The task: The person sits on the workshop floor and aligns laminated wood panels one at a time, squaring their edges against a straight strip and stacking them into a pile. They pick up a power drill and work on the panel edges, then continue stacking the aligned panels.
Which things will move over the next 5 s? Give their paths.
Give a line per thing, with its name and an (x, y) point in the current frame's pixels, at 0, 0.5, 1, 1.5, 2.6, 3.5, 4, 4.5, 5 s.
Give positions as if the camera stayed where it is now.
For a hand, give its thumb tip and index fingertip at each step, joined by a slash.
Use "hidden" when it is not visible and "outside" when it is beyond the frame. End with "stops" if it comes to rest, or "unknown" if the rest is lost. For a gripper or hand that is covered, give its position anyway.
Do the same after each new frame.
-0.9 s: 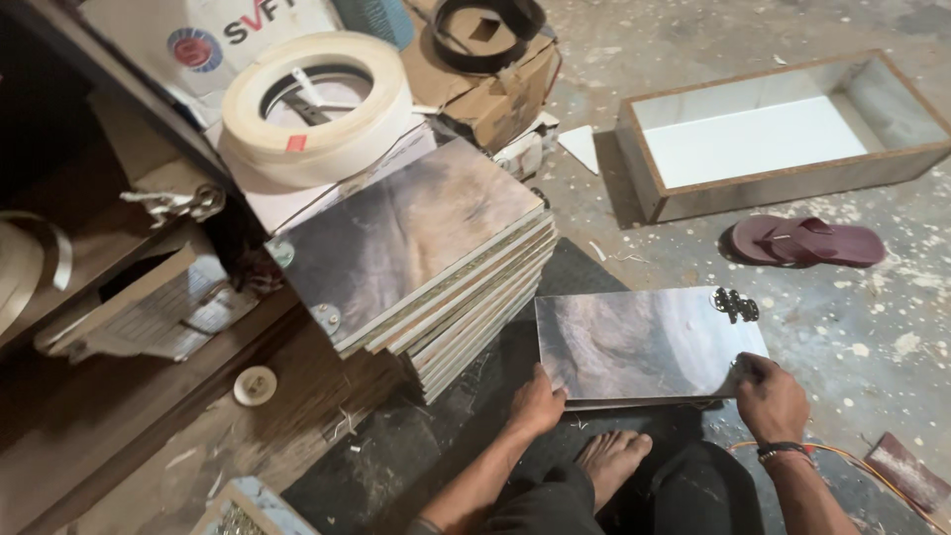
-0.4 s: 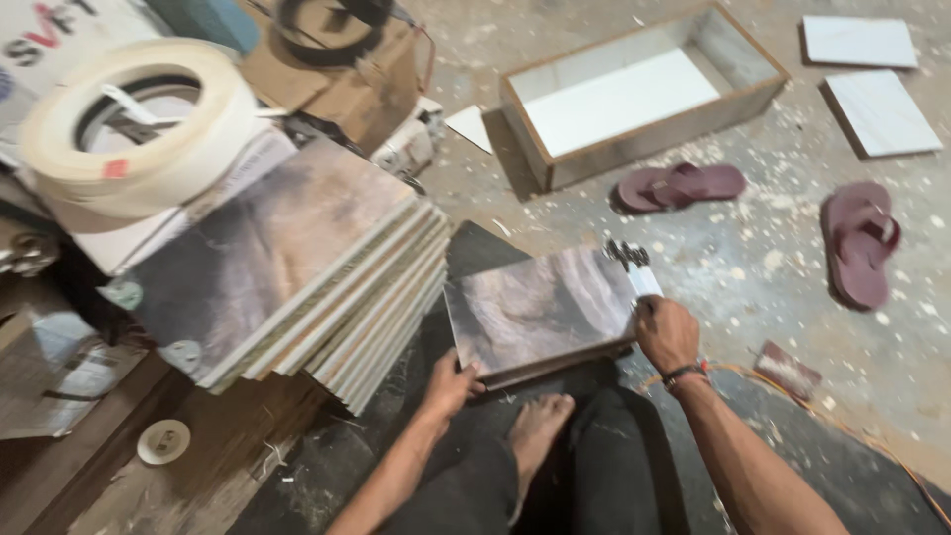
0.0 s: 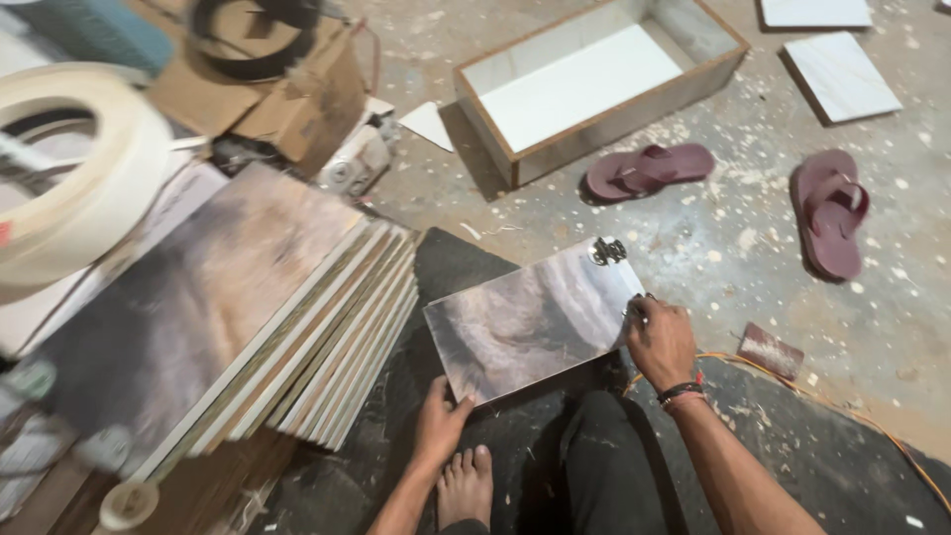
small stack of marble-patterned laminated panels: (532, 324) (529, 325) (536, 317) (538, 318) (530, 337) (442, 416) (450, 406) (460, 401) (465, 386)
left hand: (470, 393)/(454, 375) (474, 391)/(465, 385) (483, 377)/(472, 368) (483, 384)/(478, 374) (475, 384)/(476, 385) (401, 493)/(391, 476) (401, 515)/(398, 491) (390, 494)/(400, 500) (399, 458)/(407, 472)
right hand: (631, 313)/(633, 305) (633, 319)/(635, 312) (644, 312)/(649, 302) (652, 321)/(652, 307) (596, 296)/(608, 297) (490, 360)/(507, 331) (500, 345)/(514, 322) (505, 328)/(514, 304) (510, 316)/(522, 295)

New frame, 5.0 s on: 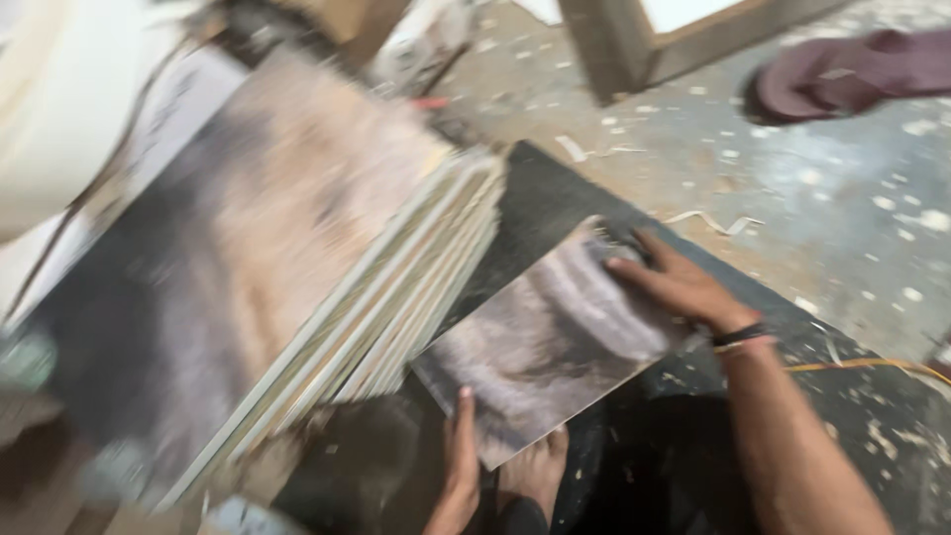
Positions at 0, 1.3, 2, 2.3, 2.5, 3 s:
small stack of marble-patterned laminated panels: (547, 342) (499, 344) (482, 336) (505, 329) (521, 314) (618, 352)
left hand: (462, 396)/(467, 401) (461, 410)/(453, 424) (567, 382)/(562, 381) (575, 374)/(565, 359) (578, 373)/(573, 348) (845, 529)/(941, 458)
right hand: (614, 262)/(628, 231) (611, 314)/(586, 287) (569, 311)/(559, 283) (535, 326)/(576, 299) (549, 342)/(565, 310) (865, 527)/(947, 433)

